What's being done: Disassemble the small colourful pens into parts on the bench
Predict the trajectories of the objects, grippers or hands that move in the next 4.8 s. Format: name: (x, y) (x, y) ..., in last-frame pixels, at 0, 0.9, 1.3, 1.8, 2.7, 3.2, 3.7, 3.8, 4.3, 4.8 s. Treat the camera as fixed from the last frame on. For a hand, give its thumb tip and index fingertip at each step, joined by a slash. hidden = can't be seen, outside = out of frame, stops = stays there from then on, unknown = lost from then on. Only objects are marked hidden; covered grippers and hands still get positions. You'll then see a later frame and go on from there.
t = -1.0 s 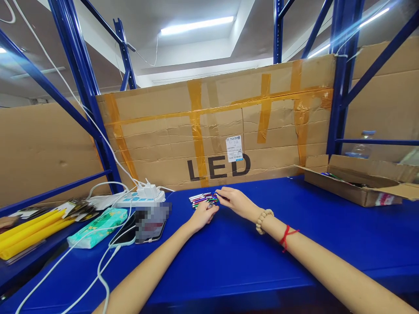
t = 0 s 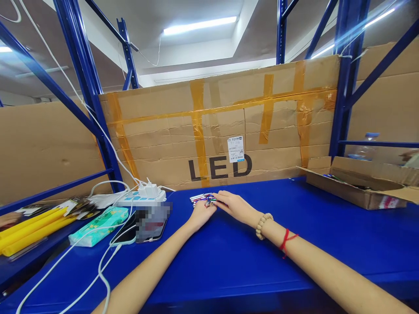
left hand: (216, 207)/(211, 210) (214, 208)/(212, 202) (211, 200)/(209, 198) (205, 193)/(212, 196) (207, 192)/(214, 198) (207, 192)/(214, 198) (214, 196)/(216, 199) (216, 196)/(216, 199) (216, 194)/(213, 200) (215, 194)/(211, 198)
right hand: (217, 203)/(210, 198) (215, 206)/(209, 204) (220, 201)/(213, 200) (212, 209)/(207, 203) (211, 213)/(208, 208) (210, 213)/(209, 208) (211, 213)/(208, 203) (212, 212)/(209, 204) (212, 211)/(207, 207) (214, 208)/(207, 202)

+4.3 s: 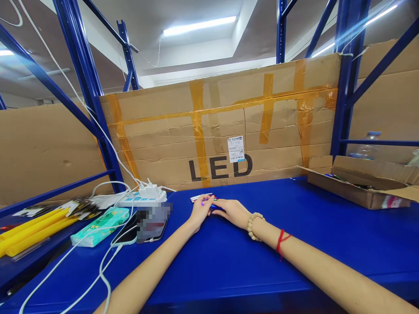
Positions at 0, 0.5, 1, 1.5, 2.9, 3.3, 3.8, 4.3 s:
left hand: (217, 194)/(213, 200) (215, 194)/(211, 198) (201, 193)/(203, 196) (204, 195)/(207, 196) (207, 194)/(214, 199) stops

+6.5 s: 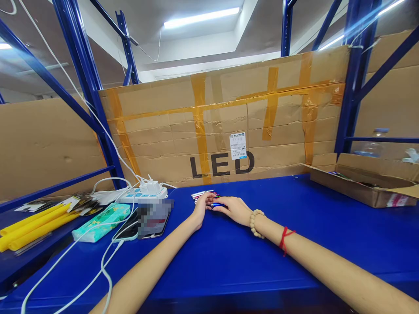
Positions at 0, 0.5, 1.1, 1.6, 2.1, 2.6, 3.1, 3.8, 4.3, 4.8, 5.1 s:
left hand: (211, 195)/(215, 196) (211, 195)/(215, 196) (211, 194)/(216, 196) (211, 195)/(216, 196) (211, 195)/(216, 196) (211, 195)/(216, 196) (211, 194)/(215, 196) (211, 195)/(215, 196) (211, 195)/(215, 196) (220, 201)/(221, 203) (217, 207)/(213, 209)
right hand: (213, 207)/(208, 205) (214, 206)/(209, 203) (213, 207)/(208, 205) (214, 205)/(209, 202) (215, 205)/(209, 201) (216, 203)/(209, 199) (214, 208)/(208, 205) (213, 211)/(207, 205) (214, 206)/(209, 206) (216, 210)/(215, 204) (220, 206)/(220, 201)

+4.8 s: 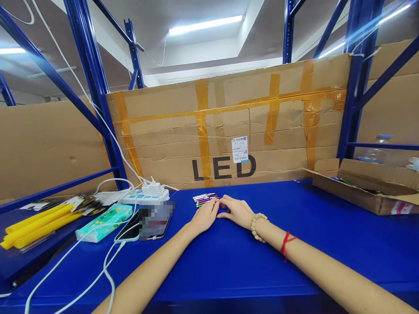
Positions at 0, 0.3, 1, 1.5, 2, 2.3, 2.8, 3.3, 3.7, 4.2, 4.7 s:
bunch of small colourful pens: (206, 200) (209, 200) (217, 201) (214, 199) (202, 202) (187, 206) (186, 206) (192, 206) stops
left hand: (221, 204)/(223, 207) (218, 210)/(215, 212) (219, 207)/(214, 194) (221, 203)/(213, 192) (211, 204)/(196, 196) (210, 206)/(206, 197) (213, 204)/(209, 203) (221, 203)/(221, 203) (220, 206)/(220, 204) (216, 201)/(219, 211) (219, 199)/(219, 206)
right hand: (218, 213)/(217, 207) (221, 210)/(221, 205) (223, 208)/(225, 201) (223, 208)/(225, 202) (224, 209)/(224, 204) (224, 209)/(223, 203) (224, 209)/(225, 194) (227, 203)/(223, 202) (226, 194)/(225, 201) (219, 205)/(216, 201) (221, 206)/(218, 205)

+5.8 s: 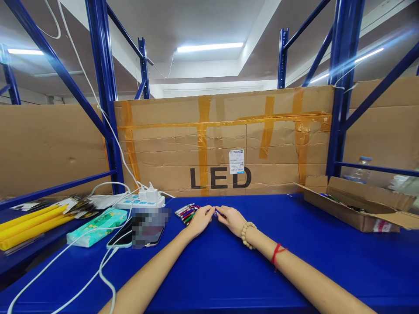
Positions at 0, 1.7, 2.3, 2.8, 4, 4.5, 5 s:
small blue pen: (215, 212) (208, 201) (218, 208) (217, 210) (219, 218) (217, 216) (216, 220)
left hand: (217, 206)/(215, 216) (209, 201)/(210, 200) (220, 208)/(219, 205) (219, 209)/(222, 213) (217, 217)/(224, 217) (215, 217)/(221, 214) (213, 211)/(215, 210)
right hand: (217, 213)/(215, 216) (240, 202)/(243, 202) (219, 204)/(219, 205) (220, 204)/(220, 206) (236, 210)/(236, 211) unknown

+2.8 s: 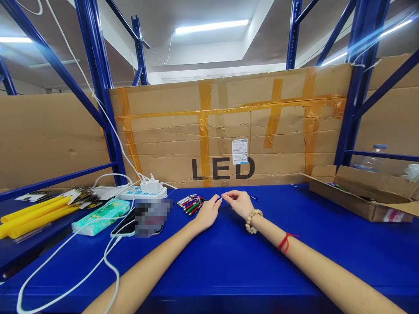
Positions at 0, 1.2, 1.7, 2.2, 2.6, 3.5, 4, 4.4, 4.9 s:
small blue pen: (219, 200) (221, 208) (219, 206) (218, 210) stops
left hand: (221, 199)/(224, 203) (220, 207)/(227, 207) (217, 207)/(223, 205) (215, 201)/(218, 200) (205, 203)/(200, 198) (218, 197)/(218, 197) (212, 192)/(213, 201) (222, 200)/(220, 203) (214, 194)/(215, 200)
right hand: (222, 195)/(222, 197) (239, 200)/(239, 201) unknown

